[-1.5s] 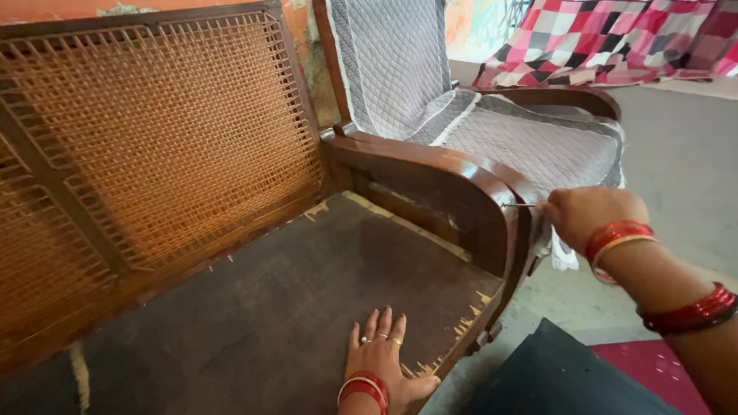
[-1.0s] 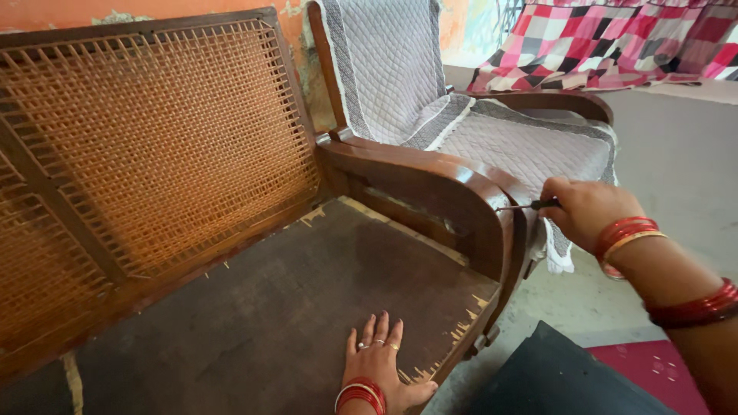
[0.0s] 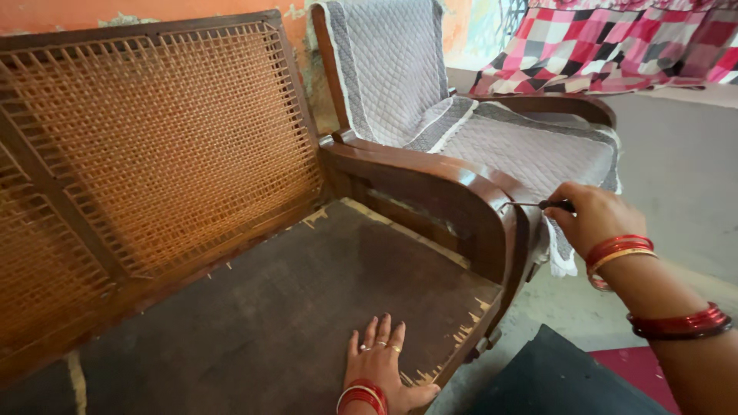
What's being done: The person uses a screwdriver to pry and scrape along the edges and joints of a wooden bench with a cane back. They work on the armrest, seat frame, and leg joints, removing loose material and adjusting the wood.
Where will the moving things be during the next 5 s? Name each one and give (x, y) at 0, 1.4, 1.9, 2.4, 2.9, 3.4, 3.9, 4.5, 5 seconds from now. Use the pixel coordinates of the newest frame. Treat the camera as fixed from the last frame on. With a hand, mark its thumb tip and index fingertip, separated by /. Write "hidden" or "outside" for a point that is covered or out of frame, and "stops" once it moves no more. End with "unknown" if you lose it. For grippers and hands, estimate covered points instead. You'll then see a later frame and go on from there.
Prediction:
black-handled screwdriver: (547, 204) (546, 202) (549, 207) (547, 202) (549, 209) (463, 285) (460, 294) stops
left hand: (430, 393)/(395, 323) (430, 393)/(395, 324) (430, 394)/(396, 323) (430, 393)/(395, 323) (431, 392)/(396, 322) (416, 328)/(400, 307) (442, 299)/(442, 296) (452, 305)/(446, 293) (453, 301)/(448, 293)
right hand: (549, 210)/(552, 206) (553, 198)/(569, 201) (567, 214)/(570, 201) (562, 194)/(571, 190) (561, 211)/(575, 215) (458, 291)/(447, 294) (463, 305)/(500, 291) (468, 309)/(505, 304) (467, 307)/(506, 302)

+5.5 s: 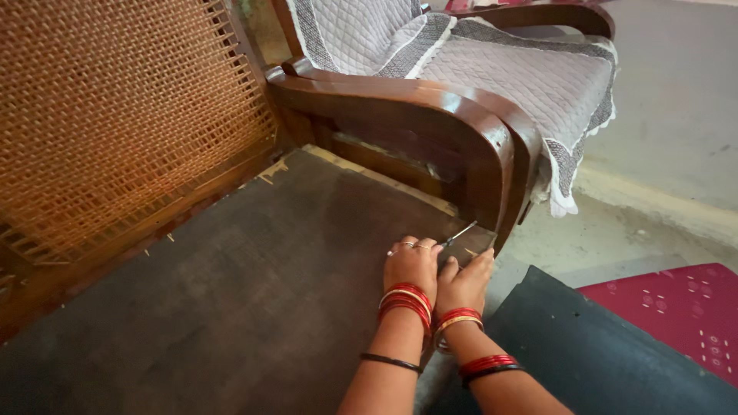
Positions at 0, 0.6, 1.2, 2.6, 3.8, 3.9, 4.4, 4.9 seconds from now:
black-handled screwdriver: (446, 242) (446, 242) (446, 242) (450, 243) (457, 237) (460, 239) (458, 234) (458, 232)
left hand: (438, 246)/(434, 246) (445, 253)/(434, 240) (446, 256)/(435, 238) (451, 250)/(442, 243) (462, 244)/(448, 237) (483, 255)/(439, 231) (479, 250)/(434, 228) (463, 248)/(434, 230)
right hand: (452, 258)/(493, 248) (452, 258)/(492, 248) (454, 259)/(494, 248) (455, 260)/(495, 247) (456, 254)/(487, 248) (471, 250)/(484, 244) (457, 253)/(494, 242) (453, 255)/(490, 244)

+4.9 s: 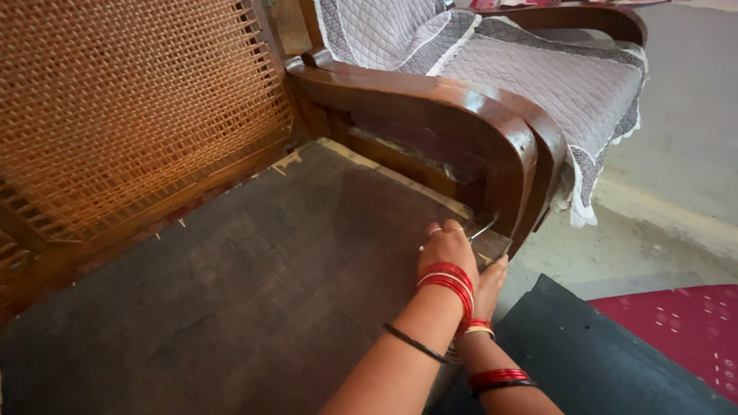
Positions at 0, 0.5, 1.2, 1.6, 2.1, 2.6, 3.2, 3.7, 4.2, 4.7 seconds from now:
black-handled screwdriver: (473, 237) (474, 238) (476, 235) (484, 234) (485, 235) (485, 237) (484, 235) (487, 237) (485, 237) (493, 243)
left hand: (477, 254)/(448, 234) (500, 262)/(453, 238) (475, 242)/(460, 241) (504, 258)/(476, 241) (498, 259)/(470, 244) (505, 256)/(471, 241) (495, 249)/(461, 230) (506, 259)/(465, 235) (503, 260)/(464, 237) (501, 258)/(471, 237)
right hand: (464, 260)/(503, 251) (458, 256)/(502, 247) (474, 258)/(494, 252) (469, 263)/(451, 260) (463, 263)/(450, 262) (459, 262)/(451, 262) (472, 253)/(497, 249) (468, 255)/(502, 251) (462, 258)/(507, 253) (480, 267)/(473, 264)

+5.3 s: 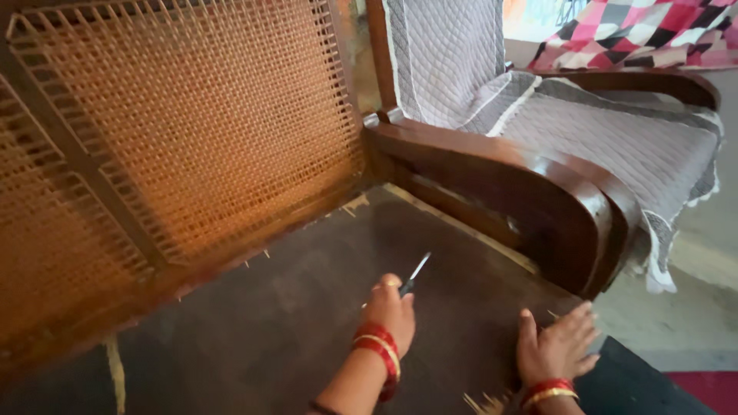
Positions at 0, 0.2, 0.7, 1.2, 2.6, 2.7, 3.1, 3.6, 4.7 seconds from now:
black-handled screwdriver: (408, 284) (384, 269) (362, 252) (363, 196) (362, 181) (360, 177) (358, 179) (358, 181) (357, 173)
left hand: (409, 294)/(398, 285) (386, 281)/(376, 276) (366, 265)/(356, 258) (363, 207)/(356, 203) (359, 189)/(355, 183) (358, 188)/(354, 182) (359, 189)/(349, 180) (358, 182)/(351, 180) (356, 174)/(348, 173)
right hand: (526, 310)/(592, 302) (454, 272)/(464, 255) (407, 207)/(408, 211) (394, 208)/(397, 219) (381, 211)/(388, 217) stops

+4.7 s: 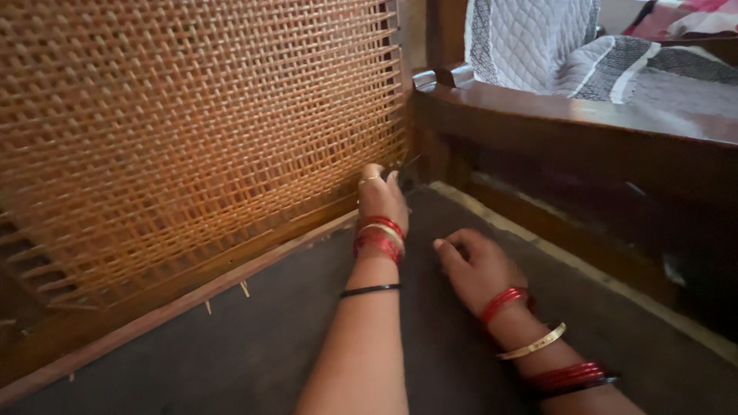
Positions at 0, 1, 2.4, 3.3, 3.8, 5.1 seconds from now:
left hand: (392, 172)/(378, 171) (395, 164)/(383, 167) (398, 165)/(383, 174) (394, 172)/(382, 184) (392, 183)/(379, 189) (387, 193)/(381, 176)

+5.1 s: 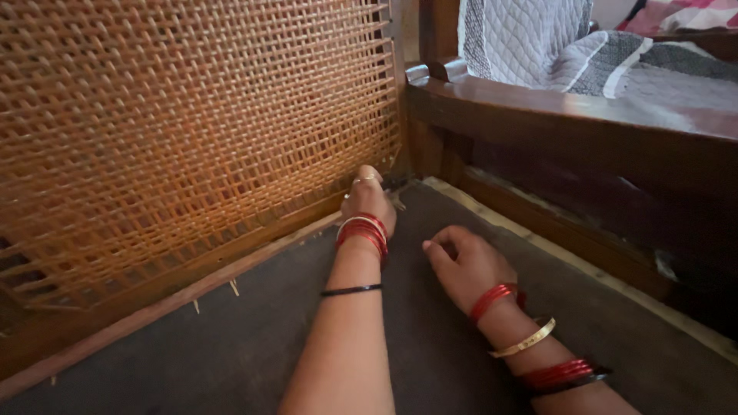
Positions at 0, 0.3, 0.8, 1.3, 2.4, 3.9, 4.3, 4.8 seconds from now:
left hand: (379, 193)/(373, 176) (389, 179)/(375, 184) (392, 184)/(372, 183) (389, 178)/(375, 185) (387, 184)/(372, 174) (393, 176)/(375, 185) (379, 172)/(371, 196) (371, 175)/(366, 199)

